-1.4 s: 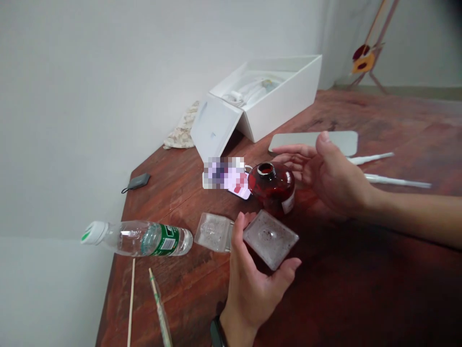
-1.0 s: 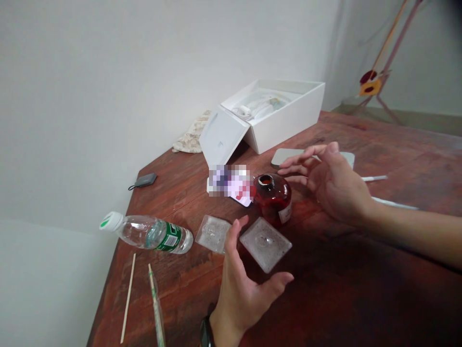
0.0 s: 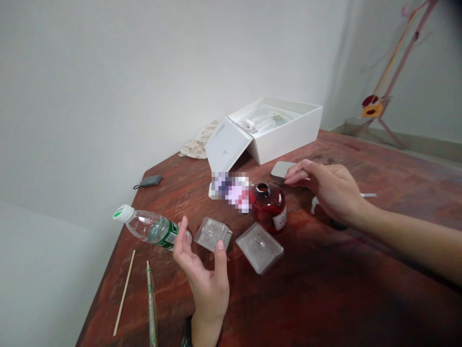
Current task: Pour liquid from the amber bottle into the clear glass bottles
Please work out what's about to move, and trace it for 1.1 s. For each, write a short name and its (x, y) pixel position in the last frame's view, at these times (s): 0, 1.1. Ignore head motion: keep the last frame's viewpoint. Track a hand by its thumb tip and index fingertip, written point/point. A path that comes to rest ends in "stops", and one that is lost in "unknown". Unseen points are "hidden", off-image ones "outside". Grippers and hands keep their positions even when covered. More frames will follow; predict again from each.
right hand: (296, 161)/(291, 180) (269, 221)/(268, 178)

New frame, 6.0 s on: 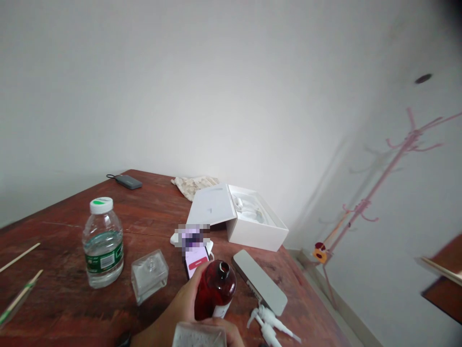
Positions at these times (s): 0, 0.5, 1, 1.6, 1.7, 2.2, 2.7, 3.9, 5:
larger square clear glass bottle: hidden hidden hidden (219, 304) (218, 304) (216, 307) (217, 304) (232, 294) (225, 304)

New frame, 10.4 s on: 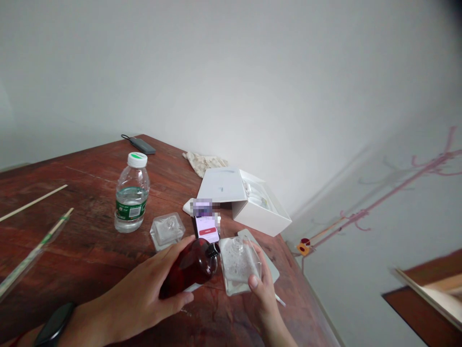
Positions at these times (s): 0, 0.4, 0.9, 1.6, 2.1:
larger square clear glass bottle: (240, 265) (241, 266) (239, 264) (238, 268) (249, 262)
left hand: (186, 293)/(196, 239) (186, 295)/(196, 239) (188, 290)/(195, 237) (191, 285)/(194, 235) (191, 294)/(196, 240)
right hand: (250, 279)/(244, 244) (253, 279)/(246, 244) (251, 277)/(241, 245) (253, 280)/(241, 246) (264, 276)/(249, 242)

